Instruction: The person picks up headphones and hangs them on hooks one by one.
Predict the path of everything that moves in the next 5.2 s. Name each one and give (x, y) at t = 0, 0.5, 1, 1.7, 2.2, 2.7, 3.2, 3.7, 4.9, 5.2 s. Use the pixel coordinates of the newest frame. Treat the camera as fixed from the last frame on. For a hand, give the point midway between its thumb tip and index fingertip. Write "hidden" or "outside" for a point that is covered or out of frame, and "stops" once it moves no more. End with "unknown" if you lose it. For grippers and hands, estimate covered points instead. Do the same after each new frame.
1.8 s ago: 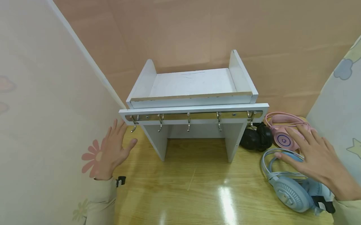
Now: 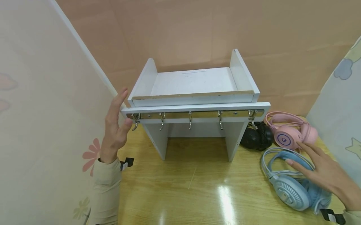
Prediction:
left hand: (129, 106) (135, 104) (133, 98) stops
right hand: (300, 151) (303, 155) (305, 154) (304, 155) (307, 159) (309, 160) unknown

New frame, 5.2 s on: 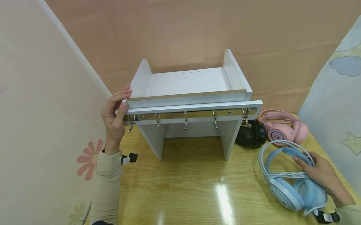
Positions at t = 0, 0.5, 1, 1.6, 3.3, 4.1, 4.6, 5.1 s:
light blue headphones: (293, 177) (292, 177) (290, 176) (290, 175) (282, 176) (281, 172) (275, 170) (270, 170)
right hand: (307, 157) (307, 159) (304, 159) (306, 159) (306, 164) (307, 162) (300, 157) (293, 152)

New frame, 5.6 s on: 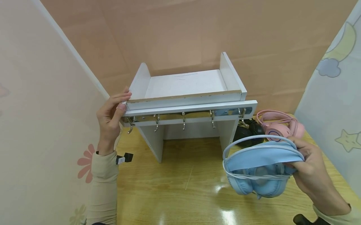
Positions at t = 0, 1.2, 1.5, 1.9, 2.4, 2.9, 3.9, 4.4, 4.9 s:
light blue headphones: (260, 167) (243, 165) (238, 164) (231, 163) (222, 161) (218, 159) (208, 159) (204, 158) (201, 156)
right hand: (288, 155) (270, 157) (267, 156) (258, 156) (248, 154) (242, 152) (232, 152) (227, 151) (223, 148)

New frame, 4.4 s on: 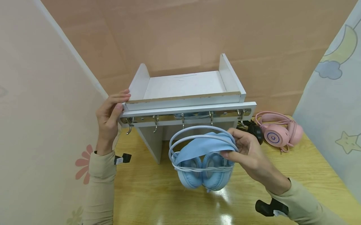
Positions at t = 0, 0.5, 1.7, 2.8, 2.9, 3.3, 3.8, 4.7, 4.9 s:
light blue headphones: (203, 159) (200, 157) (190, 157) (179, 158) (177, 158) (173, 158) (165, 157) (155, 159) (152, 158)
right hand: (226, 152) (222, 149) (211, 147) (196, 149) (194, 149) (188, 148) (179, 148) (167, 151) (164, 151)

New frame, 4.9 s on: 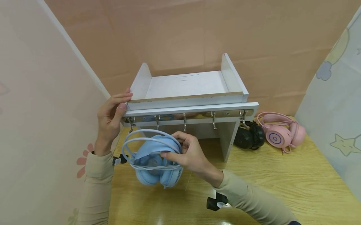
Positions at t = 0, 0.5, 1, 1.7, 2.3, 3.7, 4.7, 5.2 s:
light blue headphones: (153, 158) (151, 157) (150, 155) (148, 152) (146, 153) (144, 152) (141, 150) (141, 150)
right hand: (165, 151) (160, 151) (158, 150) (155, 146) (152, 148) (149, 146) (150, 144) (153, 145)

